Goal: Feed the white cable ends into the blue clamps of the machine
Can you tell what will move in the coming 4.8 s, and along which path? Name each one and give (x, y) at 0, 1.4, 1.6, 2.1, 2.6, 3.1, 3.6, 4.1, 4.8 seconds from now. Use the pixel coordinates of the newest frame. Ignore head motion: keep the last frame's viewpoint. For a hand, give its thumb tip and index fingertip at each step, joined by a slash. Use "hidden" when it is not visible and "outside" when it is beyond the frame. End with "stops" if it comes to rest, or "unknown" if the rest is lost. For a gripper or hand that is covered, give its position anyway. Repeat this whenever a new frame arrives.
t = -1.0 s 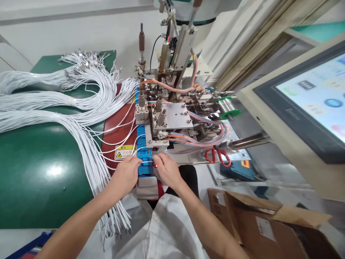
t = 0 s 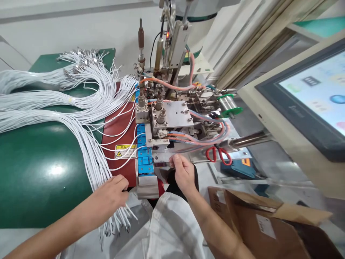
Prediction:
white cable: hidden (154, 169) (154, 174) (154, 169) (151, 169) (146, 161) (146, 161) (146, 161) (141, 148)
left hand: (127, 201)/(122, 206) (155, 170)/(157, 172) (154, 177)/(157, 183) (154, 171)/(155, 174) (150, 173)/(151, 163) (141, 162)/(143, 162) (140, 162)/(143, 163) (139, 164)/(142, 163) (124, 198)/(121, 206)
right hand: (175, 155)/(171, 165) (163, 167)/(160, 171) (160, 174)/(158, 177) (162, 170)/(160, 173) (161, 166)/(160, 170) (156, 161)/(156, 165) (156, 154)/(158, 164) (157, 154)/(160, 165) (178, 156)/(172, 166)

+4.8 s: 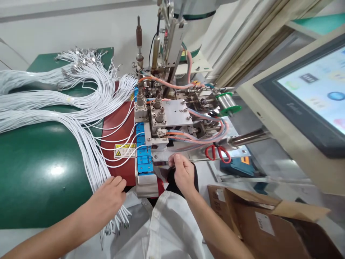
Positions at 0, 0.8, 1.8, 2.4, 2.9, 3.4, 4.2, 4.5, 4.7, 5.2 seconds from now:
white cable: hidden (142, 192) (155, 167) (154, 172) (153, 167) (154, 176) (152, 167) (147, 164) (146, 161) (145, 160)
left hand: (124, 198)/(121, 205) (134, 189)/(133, 192) (154, 171)/(157, 171) (152, 174)/(156, 179) (150, 169)/(154, 173) (151, 176)/(153, 185) (150, 171)/(154, 166) (142, 167)/(147, 164) (138, 162)/(143, 160) (137, 162)/(143, 161)
right hand: (178, 155)/(171, 165) (183, 165)/(172, 171) (161, 166)/(159, 169) (160, 170)/(157, 173) (157, 166)/(155, 168) (160, 174)/(158, 178) (159, 166)/(157, 170) (159, 160)/(158, 165) (157, 159)/(155, 163) (155, 156)/(155, 163)

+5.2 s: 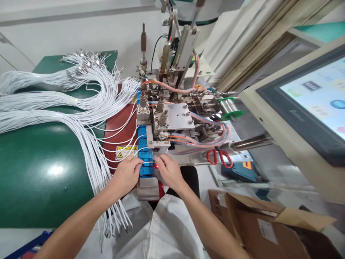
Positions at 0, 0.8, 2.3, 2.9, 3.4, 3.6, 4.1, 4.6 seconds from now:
white cable: (147, 163) (142, 148) stops
white cable: hidden hidden (156, 178) (157, 170) (155, 169) (155, 170) (155, 169) (151, 168)
left hand: (139, 164)/(144, 164) (125, 198)/(125, 200) (159, 179)/(158, 181) (155, 172)/(158, 172) (153, 172)/(156, 173) (153, 172)/(156, 176) (153, 171)/(154, 161) (147, 172)/(148, 166)
right hand: (157, 158)/(157, 166) (177, 155)/(172, 164) (162, 173)/(164, 180) (162, 169)/(160, 172) (161, 169)/(158, 172) (161, 168)/(158, 173) (162, 167)/(160, 169) (161, 164)/(160, 168)

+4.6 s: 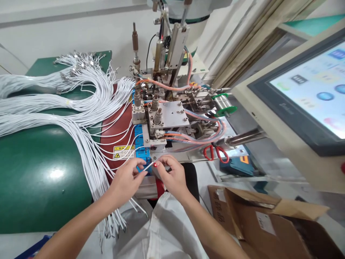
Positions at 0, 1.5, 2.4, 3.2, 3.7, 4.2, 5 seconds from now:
white cable: (148, 167) (145, 161) (138, 148) stops
left hand: (144, 171)/(145, 165) (134, 165)/(140, 163) (148, 172)/(154, 167) (151, 170)/(154, 169) (150, 168)/(153, 172) (150, 168)/(153, 172) (148, 169)/(150, 170)
right hand: (158, 162)/(157, 167) (158, 154)/(156, 161) (168, 169)/(163, 167) (158, 167)/(155, 169) stops

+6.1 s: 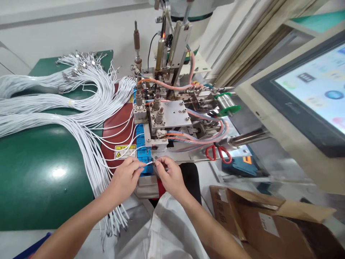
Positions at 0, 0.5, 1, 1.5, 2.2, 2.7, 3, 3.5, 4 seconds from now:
white cable: (148, 164) (146, 161) (146, 161) (146, 162) (148, 161) (146, 160) (146, 160) (139, 147) (139, 147)
left hand: (141, 167)/(147, 165) (139, 161)/(144, 163) (139, 162)/(145, 163) (138, 164)/(142, 165) (136, 167)/(150, 162) (137, 163)/(143, 160) (137, 165)/(144, 161) (136, 182)/(140, 178) (138, 196)/(135, 201)
right hand: (158, 162)/(156, 165) (155, 160)/(155, 164) (155, 158)/(154, 161) (155, 159)/(156, 164) (154, 158)/(156, 163) (155, 154)/(158, 164) (154, 153)/(158, 164) (172, 150)/(167, 159) (175, 154)/(171, 166)

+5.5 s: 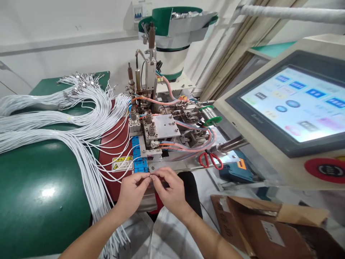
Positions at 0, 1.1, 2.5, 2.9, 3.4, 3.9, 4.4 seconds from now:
white cable: (149, 176) (148, 176) (142, 171) (141, 172) (142, 171) (136, 159) (136, 159)
left hand: (150, 177)/(153, 176) (147, 179)/(150, 180) (134, 173)/(139, 173) (134, 174)/(139, 174) (134, 176)/(139, 175) (121, 217)/(122, 228) (142, 184)/(147, 180)
right hand: (155, 176)/(152, 177) (154, 177)/(151, 182) (153, 171)/(152, 175) (151, 166)/(153, 174) (151, 165)/(155, 175) (166, 164)/(163, 175) (173, 174)/(162, 176)

